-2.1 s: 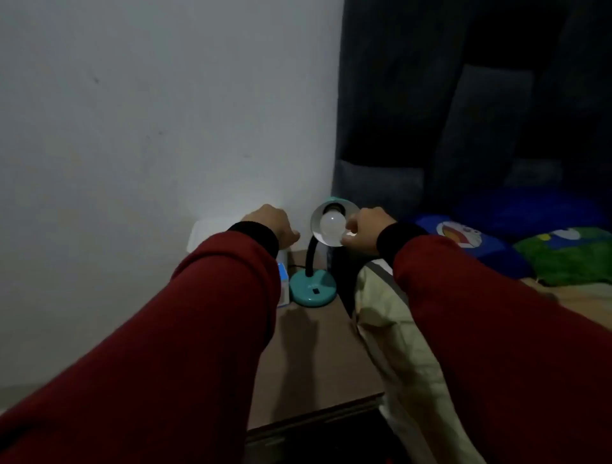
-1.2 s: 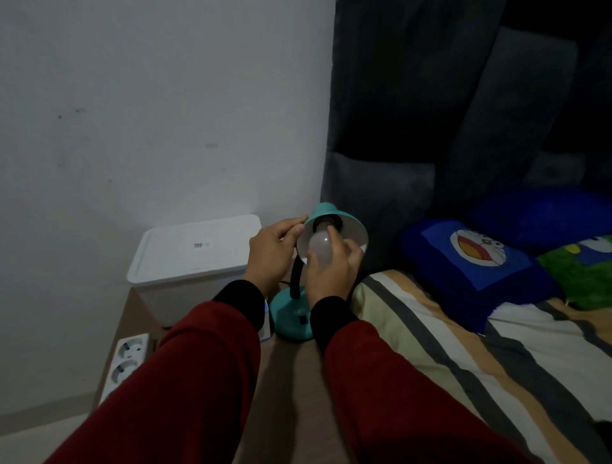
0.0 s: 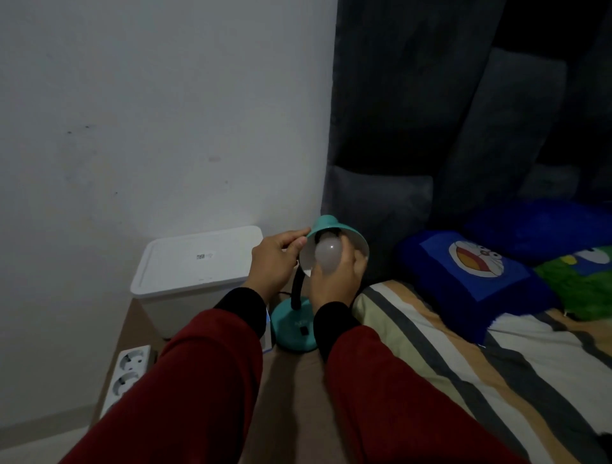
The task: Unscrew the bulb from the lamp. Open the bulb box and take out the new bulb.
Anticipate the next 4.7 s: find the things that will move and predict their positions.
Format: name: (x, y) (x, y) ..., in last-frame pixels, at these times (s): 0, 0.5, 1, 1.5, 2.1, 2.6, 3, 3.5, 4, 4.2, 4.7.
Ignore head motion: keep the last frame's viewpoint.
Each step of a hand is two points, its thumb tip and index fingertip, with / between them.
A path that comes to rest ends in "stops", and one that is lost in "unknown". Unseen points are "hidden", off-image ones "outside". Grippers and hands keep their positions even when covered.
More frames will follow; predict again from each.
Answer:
white light bulb: (328, 251) (333, 250) (332, 253) (331, 255) (334, 253) (332, 268) (297, 318) (273, 358) (266, 362) stops
blue and white bulb box: (268, 333) (268, 333) (268, 333) (268, 333) (268, 333) (268, 333) (268, 333) (248, 327) stops
left hand: (304, 238)/(308, 229) (303, 239)/(308, 230) (304, 239)/(308, 229) (305, 240)/(309, 230) (305, 239)/(308, 230) (282, 260)/(278, 253) (250, 321)/(247, 307) (236, 333)/(237, 330) (238, 323)/(232, 313) (238, 322)/(232, 311) (238, 321)/(227, 306)
right hand: (315, 259)/(347, 234) (315, 262)/(351, 235) (314, 264)/(346, 235) (325, 272)/(336, 236) (324, 270)/(333, 235) (317, 281)/(340, 249) (289, 335)/(301, 300) (268, 371)/(278, 340) (269, 340)/(277, 310) (264, 333)/(262, 310) (260, 332)/(263, 309)

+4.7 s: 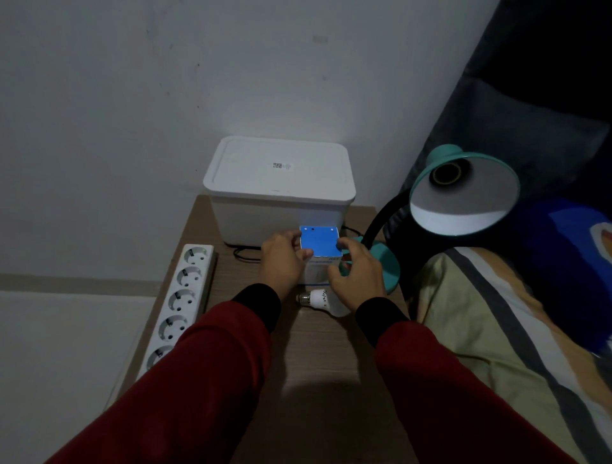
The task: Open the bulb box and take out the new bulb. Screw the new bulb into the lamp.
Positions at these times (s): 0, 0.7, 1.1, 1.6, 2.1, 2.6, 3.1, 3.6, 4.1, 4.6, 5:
white light bulb: hidden hidden hidden (319, 243) (319, 243) (325, 235) (350, 216) (353, 213) (351, 216) (461, 218) (453, 198)
blue and white bulb box: (319, 255) (320, 252) (325, 251) (322, 250) (319, 252) (320, 254) (323, 256) (324, 256) (324, 257) (345, 264) (345, 264)
left hand: (308, 247)/(297, 228) (304, 247)/(300, 224) (311, 243)/(309, 227) (314, 216)/(318, 209) (310, 251)/(315, 208) (312, 249)/(316, 207) (313, 244)/(303, 217) (314, 243)/(316, 234) (316, 247)/(315, 243) (437, 161)/(446, 146) (438, 162)/(448, 144)
right hand: (331, 265)/(337, 242) (334, 259)/(337, 240) (340, 259)/(342, 238) (334, 256)/(341, 237) (313, 251)/(324, 228) (320, 241)/(338, 216) (352, 210)/(366, 185) (362, 206)/(368, 193) (344, 224)/(361, 197) (435, 216)/(480, 209) (443, 184)/(477, 196)

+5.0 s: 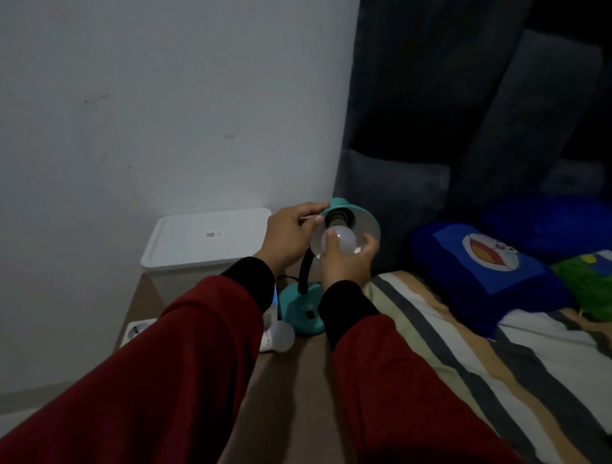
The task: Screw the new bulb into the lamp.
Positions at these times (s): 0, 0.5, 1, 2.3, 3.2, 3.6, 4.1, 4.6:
right hand: (327, 229)/(359, 233) (323, 238)/(359, 243) (330, 239)/(359, 241) (335, 232)/(361, 224) (327, 231)/(357, 214) (341, 223)/(355, 236) (329, 238)/(357, 219) (336, 252)/(336, 223)

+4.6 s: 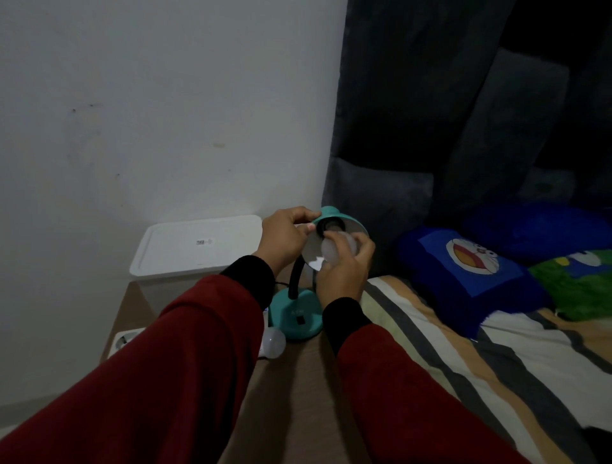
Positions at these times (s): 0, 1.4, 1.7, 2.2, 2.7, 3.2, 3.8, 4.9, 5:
right hand: (325, 258)/(325, 231) (328, 232)/(344, 244) (327, 232)/(347, 251) (337, 234)/(331, 257) (328, 230)/(330, 251) (320, 235)/(351, 243) (319, 240)/(350, 235) (316, 237)/(353, 232) (328, 232)/(351, 236)

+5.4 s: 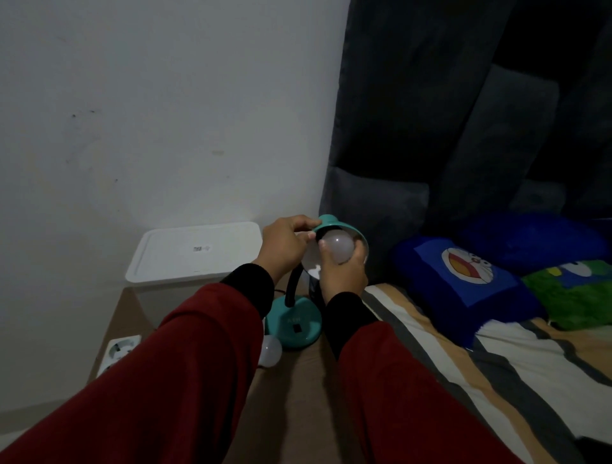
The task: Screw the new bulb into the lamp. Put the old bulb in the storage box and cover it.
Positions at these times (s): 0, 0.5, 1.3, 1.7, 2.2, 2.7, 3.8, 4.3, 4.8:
white storage box lid: (197, 251) (197, 251) (197, 251) (197, 251) (197, 251) (198, 251) (196, 295) (225, 455) outside
left hand: (311, 233)/(317, 221) (313, 233)/(319, 222) (285, 252)/(276, 239) (224, 301)/(208, 283) (169, 300)/(158, 257) (176, 276)/(142, 258) (155, 343)/(106, 313) outside outside
right hand: (321, 241)/(354, 237) (319, 243)/(346, 242) (324, 269)/(344, 265) (305, 291)/(320, 274) (223, 300)/(230, 256) (232, 277)/(241, 255) (241, 340)/(259, 306) outside/(297, 458) outside

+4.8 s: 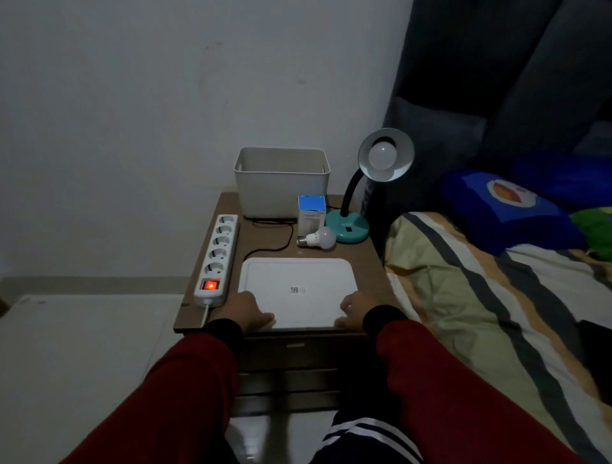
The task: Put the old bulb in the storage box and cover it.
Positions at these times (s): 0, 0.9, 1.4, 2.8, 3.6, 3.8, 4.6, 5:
white light bulb: (318, 239) (315, 240) (312, 212) (292, 174) (295, 167) stops
white storage box lid: (297, 292) (297, 292) (297, 292) (297, 292) (297, 292) (297, 292) (298, 282) (283, 211)
left hand: (274, 310)/(249, 313) (261, 228)/(247, 227) (258, 203)/(249, 194) (261, 166)/(255, 162) (255, 195)/(246, 188) (277, 252)/(259, 234) (282, 298)/(254, 269) (265, 227)/(235, 202)
right hand: (334, 322)/(345, 310) (316, 248)/(316, 225) (310, 220)/(313, 202) (299, 170)/(304, 163) (324, 199)/(330, 193) (319, 256)/(330, 232) (322, 294)/(341, 271) (310, 220)/(330, 201)

